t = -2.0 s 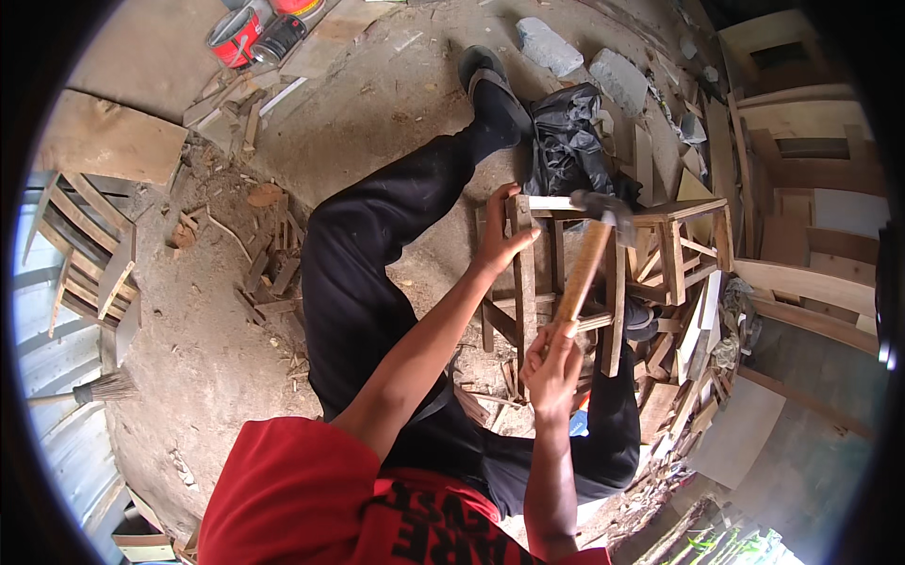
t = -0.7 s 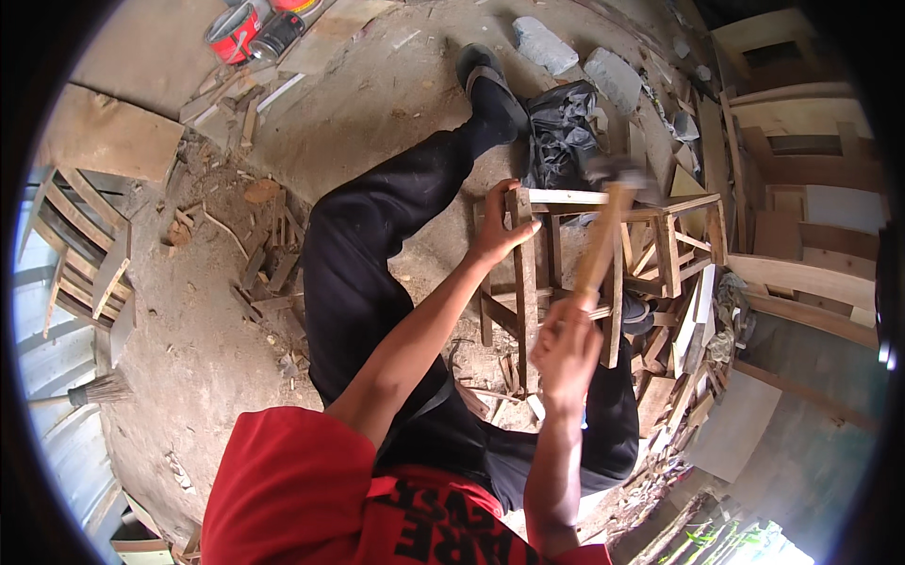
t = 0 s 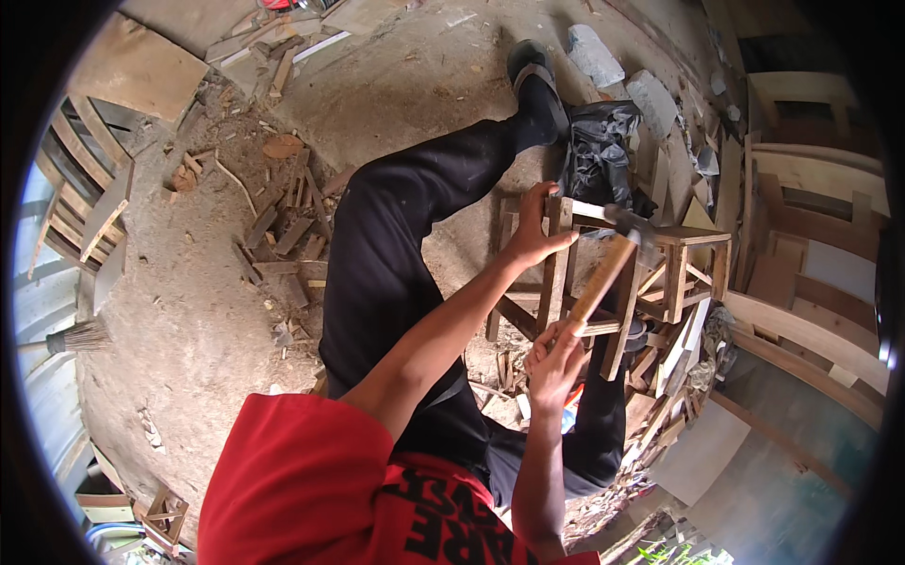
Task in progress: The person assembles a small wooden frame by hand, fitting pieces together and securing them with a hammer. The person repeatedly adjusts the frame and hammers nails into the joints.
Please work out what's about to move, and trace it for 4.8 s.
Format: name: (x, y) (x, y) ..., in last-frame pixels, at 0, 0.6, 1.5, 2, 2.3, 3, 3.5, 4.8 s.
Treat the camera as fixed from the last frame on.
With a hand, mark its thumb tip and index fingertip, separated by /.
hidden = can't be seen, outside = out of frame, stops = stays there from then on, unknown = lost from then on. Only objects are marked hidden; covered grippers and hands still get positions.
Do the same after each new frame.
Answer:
claw hammer with wooden handle: (609, 268) (619, 297) (584, 275) (586, 266) (738, 367) (610, 260) (583, 272) (601, 258)
left hand: (575, 234)/(551, 184) (569, 257)/(554, 248) (541, 225)/(567, 250) (542, 228)/(567, 251) (546, 230)/(570, 254) (539, 229)/(565, 256) (539, 240)/(554, 252) (530, 215)/(543, 235)
right hand: (582, 323)/(548, 341) (587, 352)/(554, 364) (565, 324)/(535, 346) (563, 319)/(538, 332) (655, 376)/(623, 345) (593, 319)/(553, 328) (566, 331)/(522, 342) (574, 306)/(540, 324)

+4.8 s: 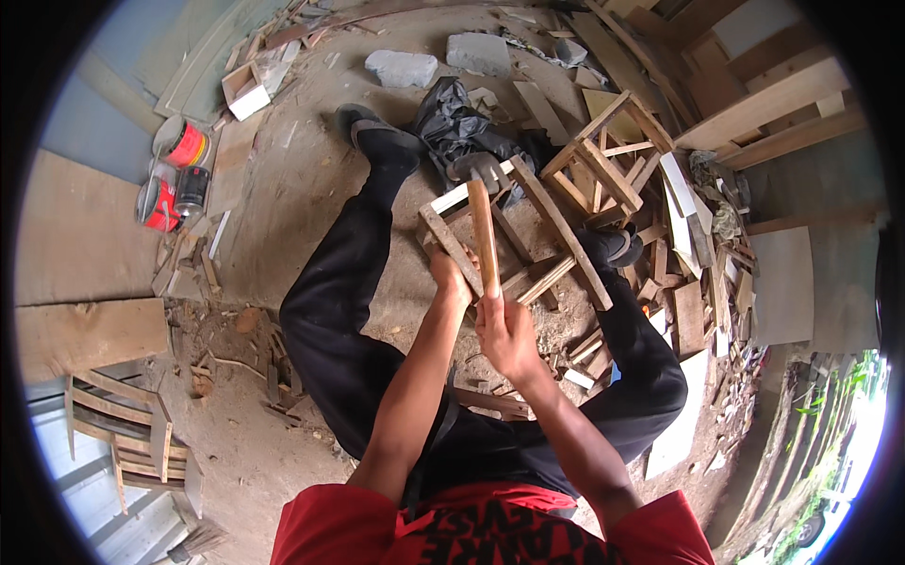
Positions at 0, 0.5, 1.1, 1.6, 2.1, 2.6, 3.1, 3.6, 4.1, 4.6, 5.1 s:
small wooden stool frame with white slats: (515, 247) (513, 260) (527, 268) (524, 231) (529, 238) (522, 244) (514, 221) (505, 223) (511, 229) (516, 218) (524, 225)
claw hammer with wooden handle: (484, 229) (631, 300) (656, 328) (654, 324) (639, 312) (635, 315) (621, 307) (608, 309) (596, 298) (626, 271) (608, 194)
left hand: (435, 236)/(458, 242) (441, 223)/(419, 208) (534, 190)/(500, 195) (532, 324)/(515, 297) (502, 186)/(470, 187) (499, 235)/(483, 249) (490, 181)/(437, 151) (578, 158)/(554, 160) (579, 156)/(546, 162) (470, 142)/(454, 136) (491, 202)/(477, 216)
right hand: (489, 286)/(482, 319) (590, 327)/(583, 344) (619, 336)/(605, 351) (620, 335)/(606, 351) (606, 329)/(594, 340) (602, 329)/(589, 341) (591, 325)/(578, 339) (579, 329)/(569, 342) (568, 316)/(559, 331) (600, 295)/(587, 314) (576, 231)/(583, 241)

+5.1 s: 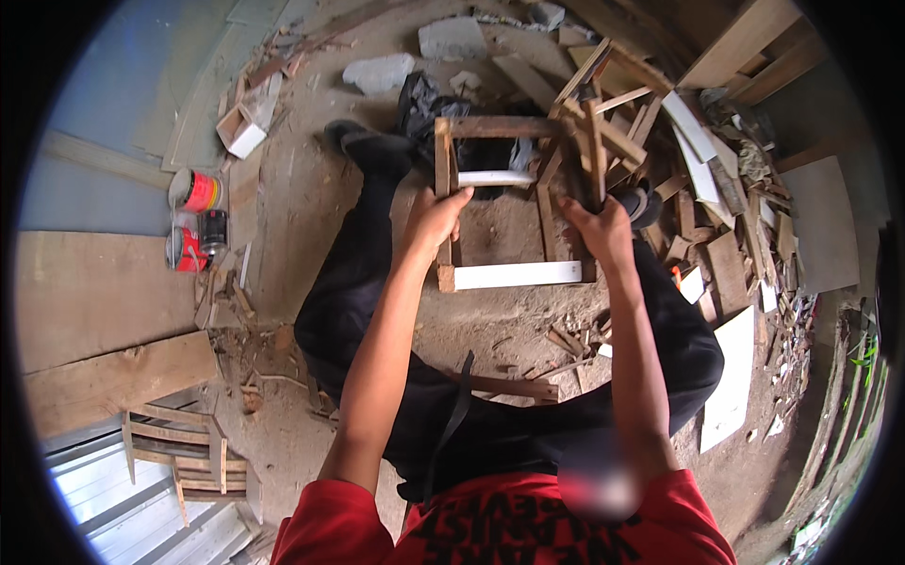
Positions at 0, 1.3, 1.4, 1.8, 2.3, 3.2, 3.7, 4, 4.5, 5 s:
small wooden stool frame with white slats: (512, 205) (513, 201) (510, 202) (511, 194) (513, 214) (529, 219) (528, 220) (524, 224) (526, 222) (504, 225)
claw hammer with wooden handle: (595, 153) (598, 158) (594, 154) (598, 143) (617, 176) (607, 259) (656, 319) (644, 329) (670, 323) (640, 330)
left hand: (470, 188)/(460, 206) (464, 180)/(456, 173) (462, 182)/(454, 173) (464, 173)/(457, 163) (462, 178)/(453, 195) (478, 223)/(488, 233) (498, 235)/(496, 248) (500, 236)/(495, 249) (502, 237)/(496, 251) (486, 262)/(476, 261)
right hand: (566, 201)/(580, 209) (564, 192)/(574, 204) (563, 192)/(573, 200) (565, 181)/(574, 192) (568, 210)/(591, 207) (589, 287)/(588, 289) (627, 351)/(610, 360) (619, 375)/(601, 378) (642, 373)/(618, 383) (622, 361)/(601, 374)

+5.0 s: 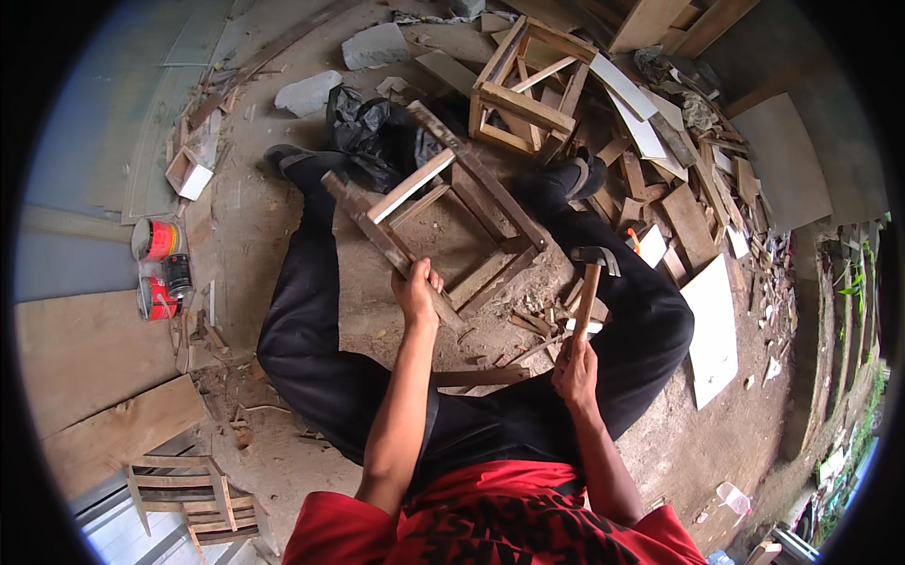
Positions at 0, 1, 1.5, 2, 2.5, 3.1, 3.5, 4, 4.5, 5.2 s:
small wooden stool frame with white slats: (438, 219) (411, 242) (394, 257) (438, 258) (423, 258) (429, 251) stops
claw hammer with wooden handle: (588, 297) (517, 263) (500, 271) stops
left hand: (426, 258)/(417, 259) (399, 280)/(408, 281) (368, 291)/(364, 291) (409, 290)/(404, 291) (383, 259)/(352, 254) (392, 251)/(366, 244) (395, 251)/(366, 243) (397, 256)/(368, 244) (397, 252)/(366, 241) (405, 246)/(371, 233)
right hand: (583, 332)/(566, 349) (521, 290)/(531, 279) (530, 236)/(513, 244) (498, 272)/(492, 275) (464, 219)/(482, 190) (375, 169)/(375, 166) (429, 158)/(424, 157) (430, 170)/(435, 169) (421, 169)/(424, 170) (430, 158)/(435, 157)

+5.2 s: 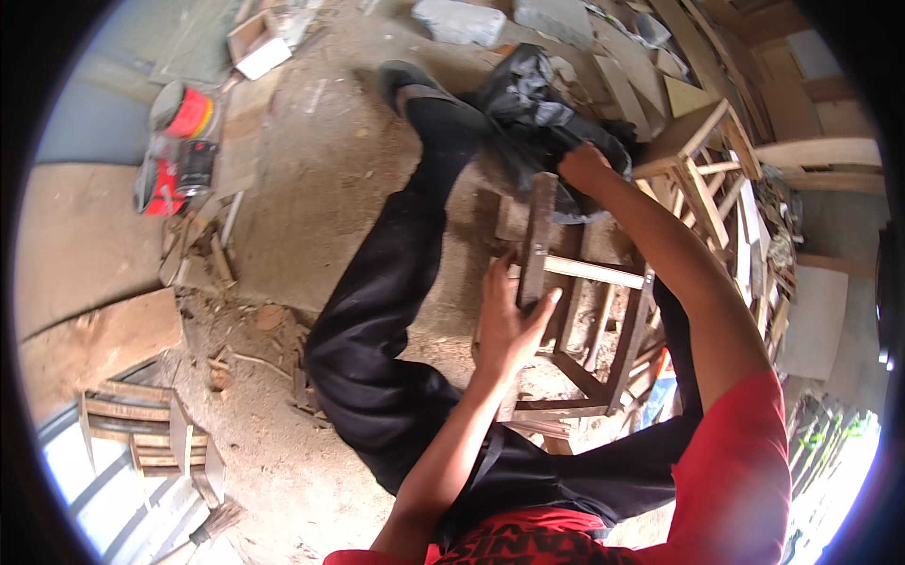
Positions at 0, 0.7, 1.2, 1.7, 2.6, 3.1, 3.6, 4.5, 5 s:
small wooden stool frame with white slats: (568, 304) (574, 313) (610, 336) (614, 352) (618, 256) (595, 223) (634, 254) (600, 405) (626, 464)
small metal nails: hidden (653, 335) (661, 323) (672, 309) (672, 295) (647, 306) (641, 310) (679, 378) (686, 367)
left hand: (555, 294)/(515, 254) (529, 313)/(511, 284) (493, 363)/(520, 331) (509, 264)/(517, 248) (522, 221)/(519, 242) (508, 168)/(490, 176) (615, 275)/(604, 251) (561, 327)/(533, 307) (593, 377)/(570, 374)
right hand: (572, 174)/(575, 175) (651, 338)/(650, 327) (654, 359)/(620, 364) (674, 319)/(646, 302) (674, 302)/(667, 289) (636, 314)/(636, 303) (637, 321)/(644, 309) (669, 395)/(678, 380) (682, 378)/(683, 366)

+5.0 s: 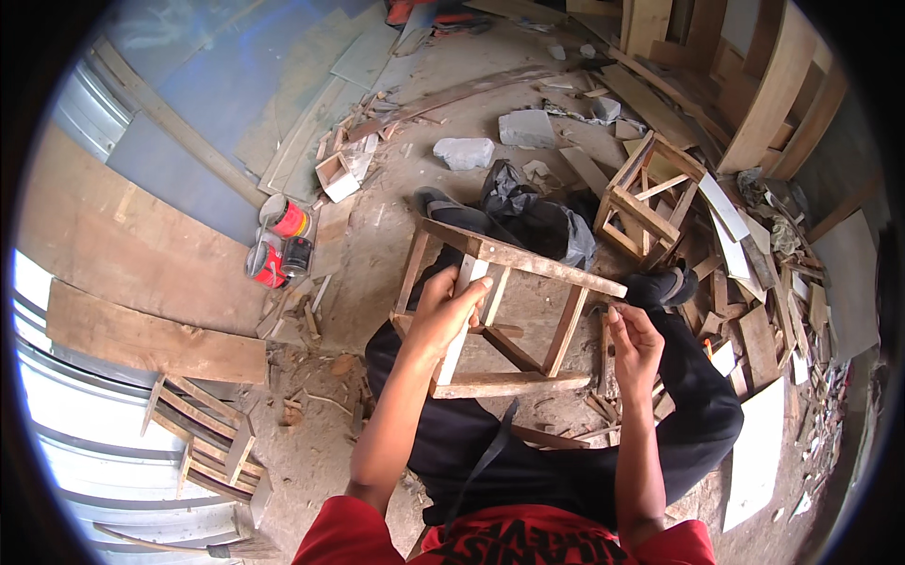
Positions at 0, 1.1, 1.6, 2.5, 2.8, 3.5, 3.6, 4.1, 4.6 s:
small wooden stool frame with white slats: (502, 308) (542, 296) (533, 288) stops
small metal nails: (614, 305) (567, 288) (544, 302) (477, 335) stops
left hand: (488, 280)/(483, 289) (510, 350)/(503, 344) (490, 322)/(487, 319) (467, 336)/(469, 327) (465, 332)/(468, 325) (478, 328)/(483, 323) (479, 327)/(483, 322) (481, 331)/(484, 322) (487, 331)/(485, 324)
right hand: (613, 315)/(613, 307) (564, 290)/(566, 291) (539, 301)/(538, 303) (498, 324)/(495, 318) (495, 326)/(491, 320) (496, 325)/(493, 318) (495, 324)/(493, 318) (496, 326)/(493, 320) (491, 332)/(485, 323)

